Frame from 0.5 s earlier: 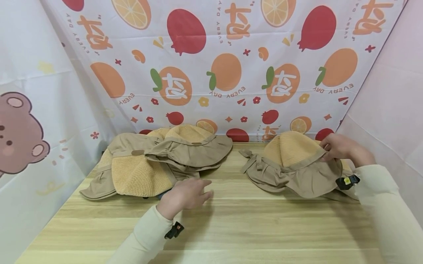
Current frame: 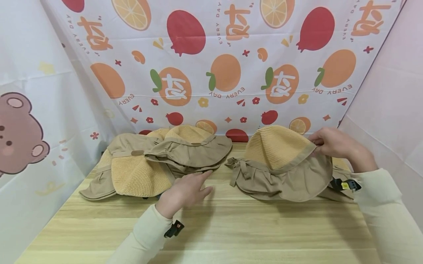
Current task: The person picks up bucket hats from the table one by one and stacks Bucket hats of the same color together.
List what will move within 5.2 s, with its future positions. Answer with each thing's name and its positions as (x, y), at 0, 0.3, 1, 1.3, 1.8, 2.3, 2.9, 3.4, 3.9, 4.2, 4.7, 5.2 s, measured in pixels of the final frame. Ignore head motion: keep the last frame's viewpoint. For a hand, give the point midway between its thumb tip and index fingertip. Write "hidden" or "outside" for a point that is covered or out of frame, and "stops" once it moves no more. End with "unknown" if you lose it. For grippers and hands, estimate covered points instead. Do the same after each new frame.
khaki bucket hat with yellow woven crown: (281, 164) (275, 166) (267, 171) (264, 172) (260, 172) (253, 175) (245, 186) (242, 193) stops
left hand: (201, 180) (204, 173) (206, 168) (211, 166) (214, 167) (209, 169) (202, 177) (199, 182) stops
right hand: (297, 152) (294, 152) (289, 156) (285, 156) (283, 153) (274, 153) (267, 170) (266, 177) (264, 176) (265, 174) (266, 177) (268, 180)

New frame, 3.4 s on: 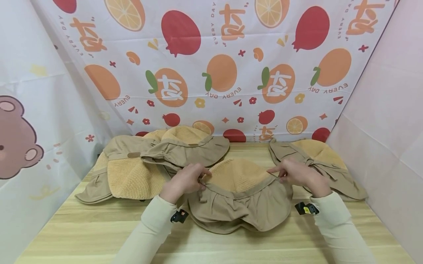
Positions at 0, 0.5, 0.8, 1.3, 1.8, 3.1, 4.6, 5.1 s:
right hand: (263, 177) (261, 177) (263, 175) (264, 177) (265, 180) (266, 183) (283, 167) (327, 165)

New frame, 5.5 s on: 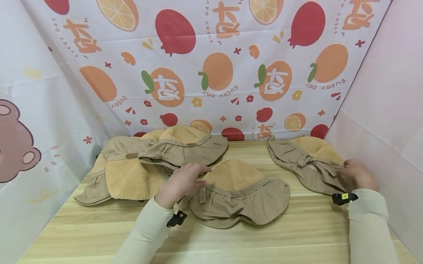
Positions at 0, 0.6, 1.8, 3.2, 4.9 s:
khaki bucket hat with yellow crown and bow: (314, 161) (311, 161) (298, 145) (248, 160) (237, 177)
left hand: (199, 179) (198, 179) (196, 175) (192, 160) (175, 170)

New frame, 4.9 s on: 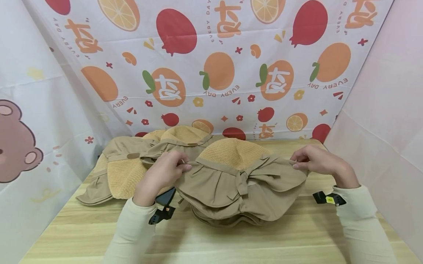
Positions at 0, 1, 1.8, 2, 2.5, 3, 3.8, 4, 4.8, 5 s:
khaki bucket hat with yellow crown and bow: (239, 177) (241, 182) (239, 184) (239, 183) (241, 185) stops
left hand: (176, 170) (178, 176) (191, 179) (201, 183) (207, 190) stops
right hand: (282, 168) (282, 175) (264, 172) (254, 181) (253, 192) (253, 194) (253, 195) (253, 195) (253, 194) (253, 192)

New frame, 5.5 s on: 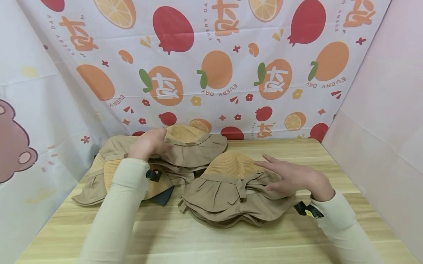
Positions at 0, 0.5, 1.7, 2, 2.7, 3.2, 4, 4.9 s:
khaki bucket hat with yellow crown and brown patch: (188, 145) (190, 146) (192, 138) (191, 128) (207, 134) (221, 147) (236, 152) (237, 176)
left hand: (158, 142) (154, 138) (150, 132) (148, 124) (162, 129) (171, 144) (181, 149) (192, 162)
right hand: (248, 176) (250, 174) (252, 173) (252, 172) (266, 163) (269, 158) (273, 149) (269, 169)

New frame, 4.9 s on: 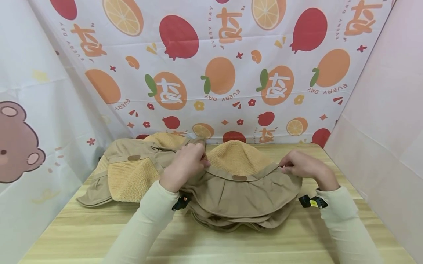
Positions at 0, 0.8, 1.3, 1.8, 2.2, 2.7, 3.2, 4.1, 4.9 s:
khaki bucket hat with yellow crown and brown patch: (240, 178) (244, 180) (243, 182) (241, 183) (240, 184) (240, 186) stops
left hand: (196, 165) (204, 159) (206, 165) (212, 183) (210, 186) (210, 191) (209, 195) stops
right hand: (272, 172) (278, 171) (265, 170) (245, 185) (243, 188) stops

